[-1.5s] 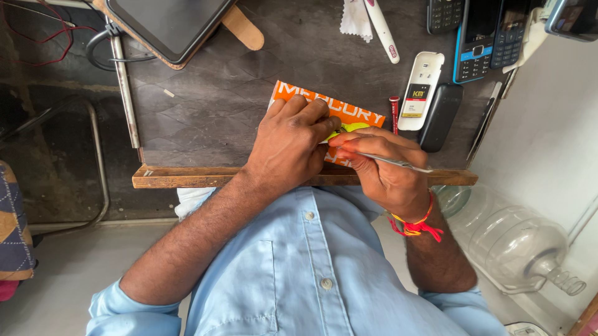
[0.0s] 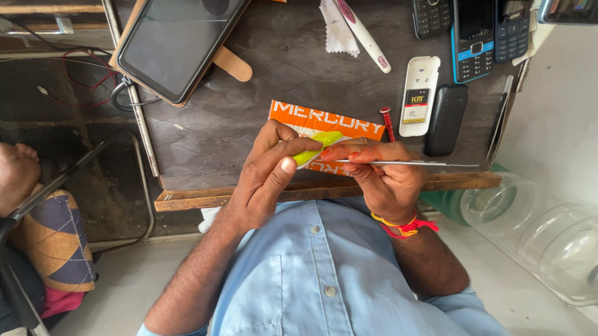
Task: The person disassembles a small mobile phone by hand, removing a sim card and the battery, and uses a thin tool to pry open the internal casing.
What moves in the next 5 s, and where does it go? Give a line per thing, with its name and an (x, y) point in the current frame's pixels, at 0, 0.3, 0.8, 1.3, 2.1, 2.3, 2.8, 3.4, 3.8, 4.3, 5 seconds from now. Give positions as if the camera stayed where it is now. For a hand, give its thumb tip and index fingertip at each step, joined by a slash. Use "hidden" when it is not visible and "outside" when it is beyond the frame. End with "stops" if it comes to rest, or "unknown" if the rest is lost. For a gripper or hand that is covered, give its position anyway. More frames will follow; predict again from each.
lime-green phone casing: (316, 148) (318, 151) (324, 149) (329, 150) (331, 153) (334, 154) (331, 144) (329, 148) (310, 138) (307, 149) (294, 163)
white keypad phone body: (313, 160) hidden hidden hidden hidden hidden (340, 151) (323, 149) (313, 148) (323, 152) (298, 156)
thin metal pry tool: (397, 163) (404, 156) (419, 150) (429, 151) (413, 118) (412, 101) (434, 201) (431, 163) (425, 115) (385, 122) (322, 133)
left hand: (291, 162)/(315, 146) (301, 172)/(319, 150) (314, 164)/(328, 148) (315, 166)/(327, 147) (334, 168)/(335, 148) (339, 167)/(339, 145) (328, 152)/(326, 139) (322, 165)/(325, 148) (279, 155)/(288, 143) (309, 153)/(317, 127) (290, 157)/(274, 117)
right hand: (350, 165)/(357, 153) (355, 163)/(359, 151) (364, 162)/(367, 153) (364, 164)/(373, 153) (362, 150)/(364, 142) (364, 144)/(365, 133) (358, 171)/(374, 172) (379, 167)/(389, 155) (382, 135)/(378, 126) (315, 181)/(320, 131) (323, 174)/(329, 137)

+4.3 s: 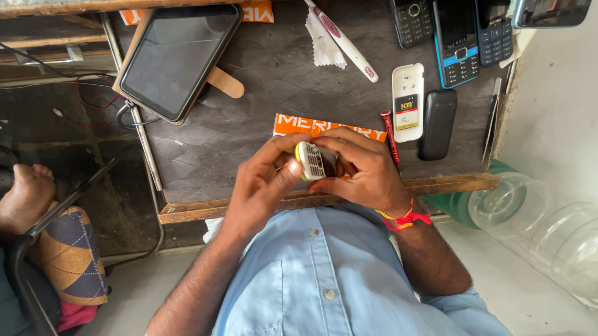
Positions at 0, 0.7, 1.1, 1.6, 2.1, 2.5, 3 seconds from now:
lime-green phone casing: (302, 160) (289, 173) (295, 164) (293, 162) (280, 159) (272, 147) (375, 103)
white keypad phone body: (317, 161) (293, 166) (299, 159) (306, 151) (311, 143) (395, 126) (413, 155)
thin metal pry tool: (369, 132) (308, 145) stops
left hand: (303, 163)/(310, 138) (286, 167)/(269, 130) (300, 166)/(277, 121) (308, 168)/(285, 115) (279, 164)/(275, 110) (279, 143)/(277, 118) (368, 102)/(379, 91)
right hand: (311, 190)/(314, 141) (317, 183)/(321, 148) (317, 181)/(300, 155) (311, 172)/(308, 158) (323, 169)/(311, 137) (417, 144)/(417, 113) (453, 148)/(458, 125)

